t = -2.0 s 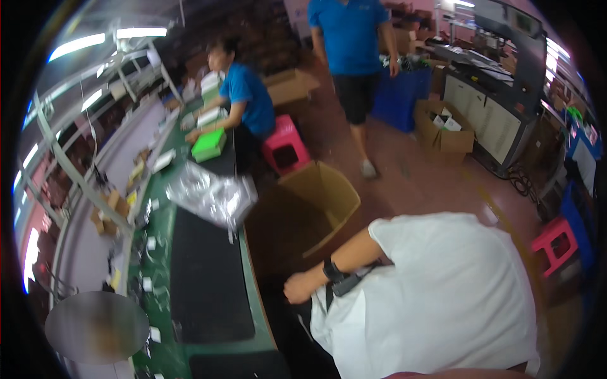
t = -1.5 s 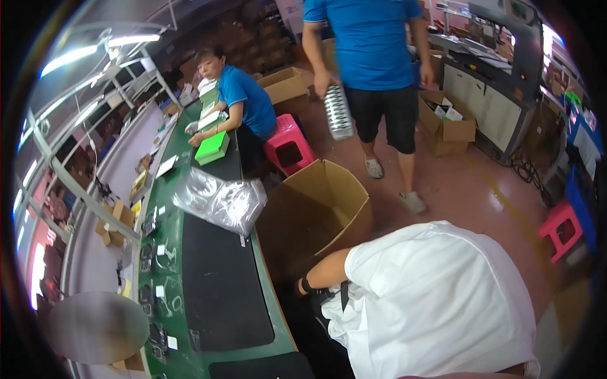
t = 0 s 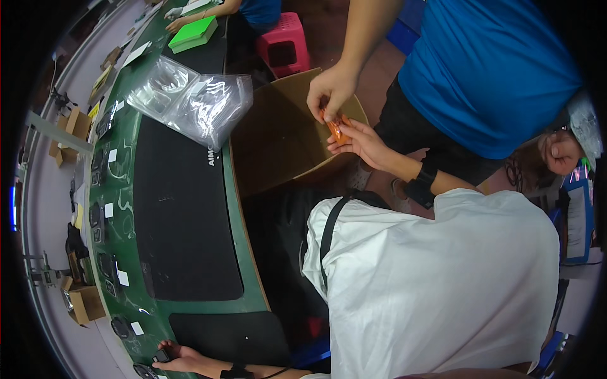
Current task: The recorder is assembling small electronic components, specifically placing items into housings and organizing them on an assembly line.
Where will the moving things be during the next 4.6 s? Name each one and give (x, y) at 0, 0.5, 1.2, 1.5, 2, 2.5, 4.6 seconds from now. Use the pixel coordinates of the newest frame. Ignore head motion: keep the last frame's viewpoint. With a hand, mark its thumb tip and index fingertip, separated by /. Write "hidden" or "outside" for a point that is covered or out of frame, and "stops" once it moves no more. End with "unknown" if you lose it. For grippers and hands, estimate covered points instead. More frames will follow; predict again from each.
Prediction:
black wedge-shaped dock: (163, 355) (161, 347) (150, 350) (114, 339) hidden hidden (114, 314)
left hand: (153, 365)/(157, 346) (155, 359)/(153, 342) (160, 361)/(150, 335) (162, 360)/(153, 334) (162, 358)/(154, 334) (158, 355)/(152, 331) outside
right hand: (343, 124)/(331, 127) (271, 231)/(266, 231) (153, 339)/(142, 346) (115, 336)/(105, 329) (133, 353)/(126, 355) (132, 358)/(130, 355) (172, 349)/(169, 349)

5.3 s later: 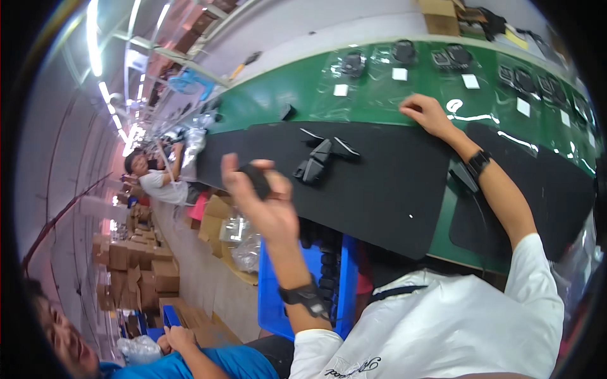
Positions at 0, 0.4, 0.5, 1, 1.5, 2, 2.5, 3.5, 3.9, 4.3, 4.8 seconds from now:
black wedge-shaped dock: (256, 181) (347, 178) (353, 180) (345, 198) (371, 150) (381, 129) (439, 54) hidden hidden (419, 52) (419, 52)
black wedge-shaped dock: (346, 149) (346, 149) (346, 149) (346, 149) (346, 149) (346, 149) (346, 149) (346, 149) (346, 149) (346, 149) (332, 149)
left hand: (233, 174)/(241, 151) (325, 177)/(333, 156) (330, 181)/(335, 160) (332, 194)/(342, 180) (330, 195)/(345, 181) (295, 202)/(301, 204) (351, 205)/(352, 218) (363, 203)/(361, 214) (357, 204)/(356, 216) (352, 192)/(347, 204) (345, 148)/(330, 161)
right hand: (403, 110)/(402, 107) (368, 168)/(347, 158) (368, 175)/(346, 168) (361, 199)/(344, 185) (376, 153)/(368, 139) (383, 129)/(385, 118) (434, 51)/(443, 51) (372, 63)/(372, 60) (374, 75)/(370, 72) (386, 120)/(385, 121) (389, 119)/(388, 121)

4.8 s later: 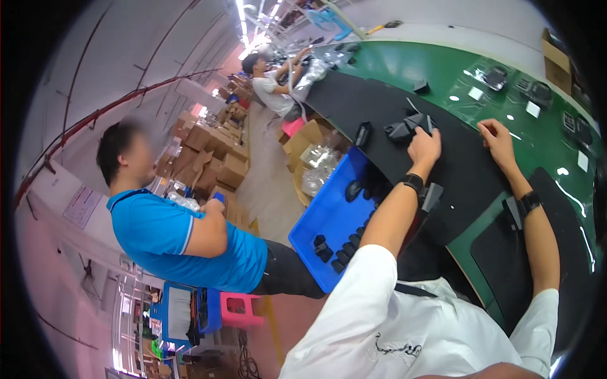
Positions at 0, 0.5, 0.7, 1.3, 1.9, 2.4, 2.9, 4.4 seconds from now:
black wedge-shaped dock: (428, 125) (485, 109) (513, 121) (486, 110) (487, 114) (486, 117) (489, 118) (504, 85)
black wedge-shaped dock: (421, 87) (421, 87) (421, 87) (421, 87) (421, 87) (421, 87) (421, 87) (437, 103)
left hand: (439, 131)/(424, 135) (472, 112)/(481, 120) (499, 113)/(509, 124) (471, 94)/(501, 104) (471, 95)/(509, 106) (474, 96)/(507, 107) (475, 99)/(504, 105) (519, 143)/(515, 136)
right hand: (483, 127)/(482, 129) (506, 94)/(499, 93) (513, 98)/(508, 97) (498, 106)/(495, 96) (494, 114)/(491, 101) (490, 117)/(488, 105) (485, 129)/(488, 101) (437, 109)/(430, 95)

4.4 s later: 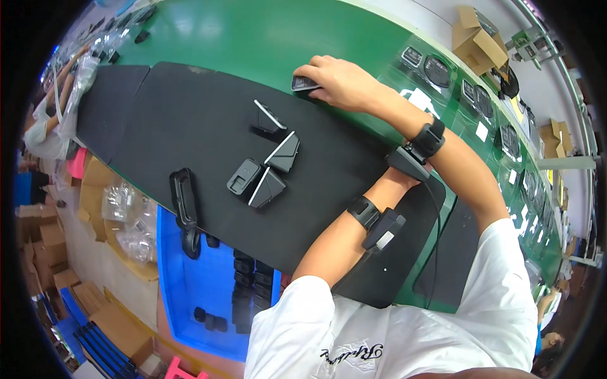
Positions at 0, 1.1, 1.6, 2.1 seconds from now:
black wedge-shaped dock: (305, 85) (263, 120) hidden hidden
left hand: (431, 141)/(429, 135) (431, 116)/(431, 137) (401, 110)/(409, 122) (500, 168)/(479, 151)
right hand: (313, 100)/(296, 76) (369, 107)/(349, 87) (421, 145)/(422, 134) (421, 129)/(412, 123)

